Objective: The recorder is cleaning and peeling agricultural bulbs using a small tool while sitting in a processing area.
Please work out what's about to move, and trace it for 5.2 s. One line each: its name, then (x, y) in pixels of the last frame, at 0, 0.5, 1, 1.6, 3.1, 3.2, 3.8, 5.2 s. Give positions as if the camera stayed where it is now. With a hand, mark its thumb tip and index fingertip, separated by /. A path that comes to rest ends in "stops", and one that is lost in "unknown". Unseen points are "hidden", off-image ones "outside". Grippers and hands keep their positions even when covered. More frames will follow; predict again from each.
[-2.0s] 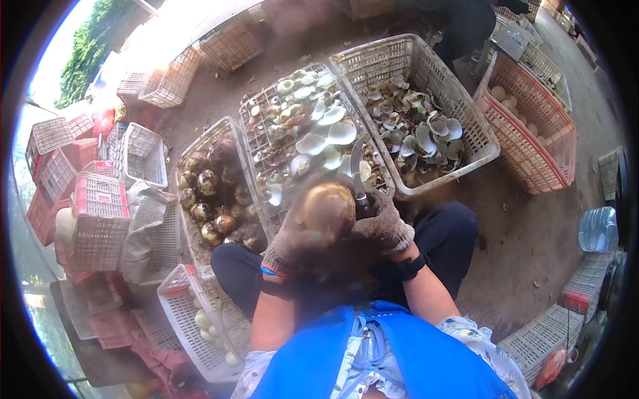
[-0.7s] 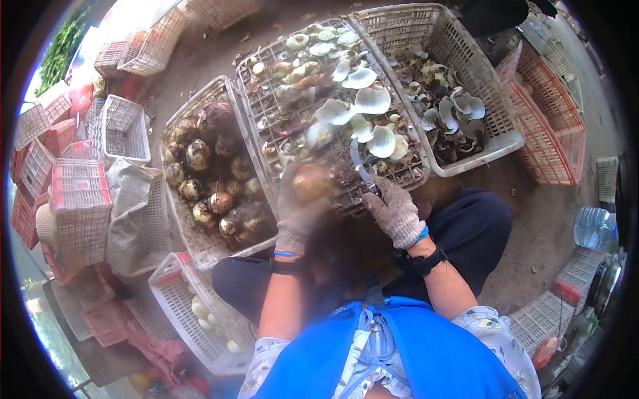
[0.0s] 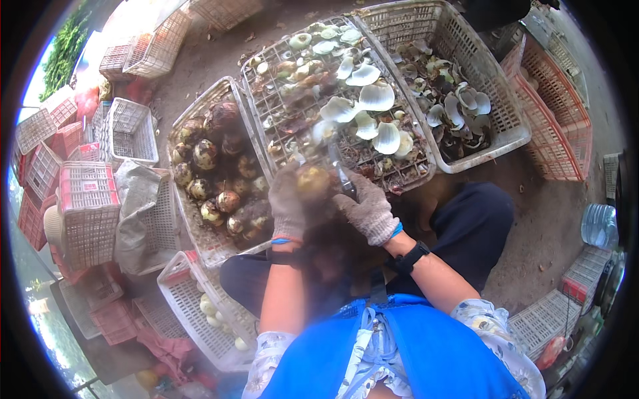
small curved knife: (341, 176) (339, 194) (344, 201) (349, 212) (348, 202) (348, 202) (353, 205) (353, 206)
yellowish onion: (312, 183) (316, 187) (317, 182) (316, 183) (307, 196) (306, 195) (323, 191) (302, 190)
left hand: (300, 173)/(297, 163) (311, 185)/(301, 168) (305, 172)/(305, 165) (299, 176)/(303, 166) (311, 203)/(291, 177) (315, 207)/(290, 178) (336, 210)/(306, 169) (314, 205)/(290, 173)
right hand: (338, 198)/(342, 173) (337, 212)/(338, 186) (344, 212)/(349, 206) (358, 224)/(364, 224) (347, 209)/(352, 194) (352, 209)/(358, 192) (352, 217)/(357, 201) (363, 230)/(370, 225)

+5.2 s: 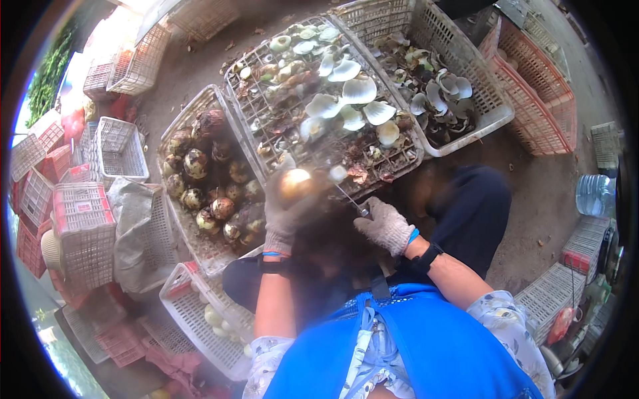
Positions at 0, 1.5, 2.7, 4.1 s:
small curved knife: (348, 199) (337, 185) (330, 189) (331, 140)
yellowish onion: (297, 187) (307, 181) (286, 186) (313, 171)
left hand: (310, 200)/(284, 172) (324, 197)/(297, 167) (297, 193)/(273, 175) (331, 191)/(303, 159)
right hand: (361, 221)/(367, 215) (360, 202)/(360, 198) (348, 199)/(352, 191) (330, 167)/(334, 146)

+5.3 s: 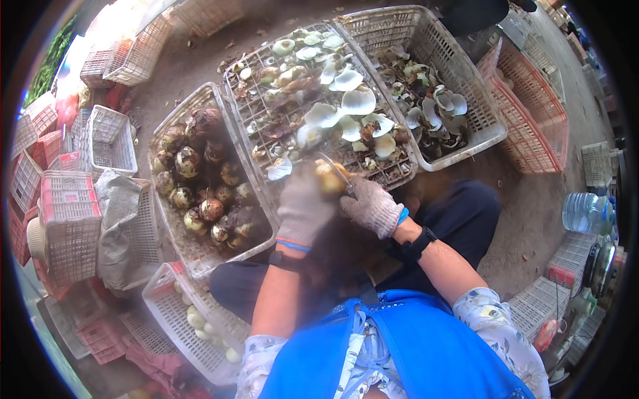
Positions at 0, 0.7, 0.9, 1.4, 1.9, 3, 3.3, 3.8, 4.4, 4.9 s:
small curved knife: (338, 173) (333, 202) (347, 197) (326, 193) (328, 188) (336, 173) (336, 169) (323, 175) (336, 183) (327, 184)
yellowish onion: (327, 179) (304, 166) (297, 164) (302, 173) (302, 174) (309, 187) (305, 183) stops
left hand: (335, 199)/(312, 161) (318, 181)/(310, 164) (306, 176)/(295, 158) (306, 178)/(302, 166) (311, 178)/(306, 166) (322, 200)/(299, 172) (321, 186)/(293, 172) (324, 187)/(294, 173) (319, 194)/(295, 173) (317, 197)/(291, 177)
right hand: (344, 199)/(349, 193) (340, 223)/(347, 217) (356, 224)/(362, 214) (353, 214)/(352, 204) (351, 210)/(355, 205) (361, 185)/(360, 174) (364, 190)/(362, 179) (349, 193)/(351, 179) (361, 198)/(362, 187) (347, 189)/(348, 181)

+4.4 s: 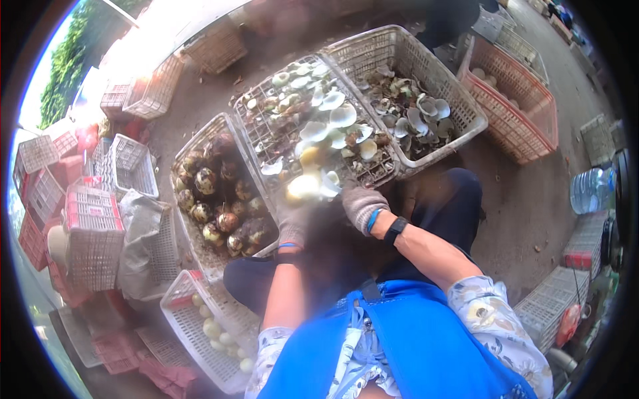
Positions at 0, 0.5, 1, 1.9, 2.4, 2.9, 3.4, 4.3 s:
small curved knife: (332, 187) (322, 186) (328, 186) (325, 178) (341, 176) (326, 177) (333, 176) (330, 173)
yellowish onion: (304, 190) (302, 191) (306, 193) (317, 181) (315, 178) (306, 183) (305, 191) (307, 188)
left hand: (317, 197)/(296, 180) (315, 198)/(293, 184) (319, 208)/(294, 184) (327, 183)/(306, 174) (328, 191)/(313, 169) (320, 185)/(294, 174) (316, 198)/(292, 184) (321, 188)/(299, 175)
right hand: (355, 198)/(356, 189) (340, 189)/(340, 182) (341, 199)/(343, 186) (346, 192)/(344, 174) (352, 192)/(356, 182) (348, 191)/(344, 178) (352, 186)/(351, 175) (352, 190)/(348, 172)

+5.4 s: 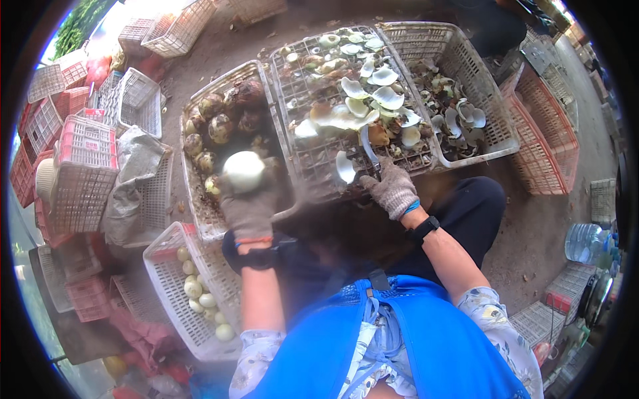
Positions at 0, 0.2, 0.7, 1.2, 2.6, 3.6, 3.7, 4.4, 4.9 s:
small curved knife: (369, 152) (374, 154) (348, 156) (439, 78) (364, 134) (388, 99) (387, 102) (361, 131) (379, 135)
yellowish onion: (244, 172) (173, 229) hidden hidden hidden hidden hidden hidden hidden
large reddish-brown onion: (250, 95) (250, 95) (250, 95) (250, 95) (337, 158) (340, 174) (338, 175) (345, 173) (341, 156)
left hand: (217, 179)/(234, 159) (161, 239)/(173, 218) (178, 234)/(190, 222) (258, 113)/(230, 96) (329, 181)/(320, 139) (350, 189)/(323, 153) (347, 191)/(318, 154) (355, 197)/(335, 151) (333, 171)/(320, 161)
right hand: (370, 177)/(381, 159) (374, 179)/(380, 165) (350, 181)/(346, 167) (449, 97)/(453, 88) (365, 161)/(366, 152) (373, 126)/(388, 125) (379, 116)/(397, 118) (363, 154)/(368, 157) (365, 157)/(373, 152)

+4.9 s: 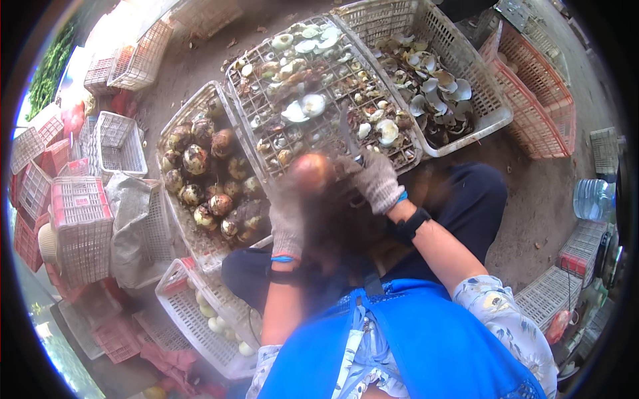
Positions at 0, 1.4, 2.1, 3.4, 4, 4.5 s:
small curved knife: (349, 140) (344, 175) (328, 187) (341, 193) (319, 187) (332, 190)
large reddish-brown onion: (312, 173) (300, 178) (306, 180) (312, 185) (296, 177) (305, 172)
left hand: (305, 192)/(293, 182) (322, 197)/(284, 162) (326, 201)/(287, 164) (327, 196)/(287, 161) (307, 193)/(294, 161) (324, 193)/(305, 164)
right hand: (338, 167)/(348, 158) (366, 188)/(368, 175) (348, 205)/(347, 200) (348, 221)/(357, 222) (327, 207)/(329, 199) (334, 215)/(335, 220)

